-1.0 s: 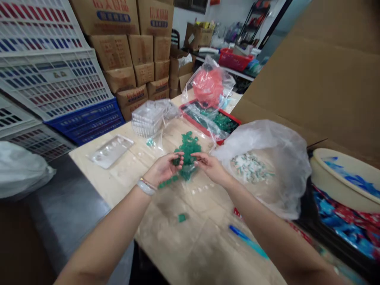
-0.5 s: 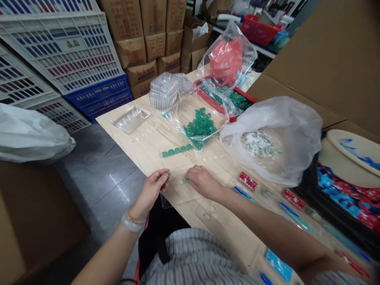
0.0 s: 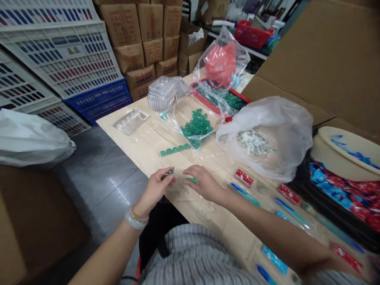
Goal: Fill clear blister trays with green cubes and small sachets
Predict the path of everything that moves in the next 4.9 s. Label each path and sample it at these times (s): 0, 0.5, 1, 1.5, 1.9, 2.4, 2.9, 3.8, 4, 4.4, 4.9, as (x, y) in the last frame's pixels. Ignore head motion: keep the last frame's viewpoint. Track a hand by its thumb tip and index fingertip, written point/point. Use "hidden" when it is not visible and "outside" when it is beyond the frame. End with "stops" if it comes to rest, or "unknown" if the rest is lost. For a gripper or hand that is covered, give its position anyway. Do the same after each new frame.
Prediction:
green cube: (191, 180) (185, 176) (187, 179) (188, 182) (185, 180) (188, 180) (186, 181) stops
green cube: (170, 172) hidden hidden hidden hidden (165, 174) (168, 175) (178, 172) (169, 182) (178, 180) (178, 180)
left hand: (176, 175)/(176, 169) (188, 180)/(189, 172) (190, 182)/(196, 175) (187, 183)/(193, 183) (187, 177)/(188, 180) (172, 176)/(174, 171) (174, 177)/(170, 171) (165, 177)/(166, 172) (163, 185)/(167, 178) (166, 167)/(169, 160) (189, 123)/(189, 122)
right hand: (184, 181)/(182, 178) (188, 178)/(190, 177) (191, 179)/(191, 181) (192, 183)/(192, 182) (188, 185)/(187, 179) (190, 180)/(187, 179) (179, 187)/(175, 185) (174, 179)/(172, 174) (169, 186)/(170, 183) (180, 169)/(181, 157) (197, 110)/(194, 110)

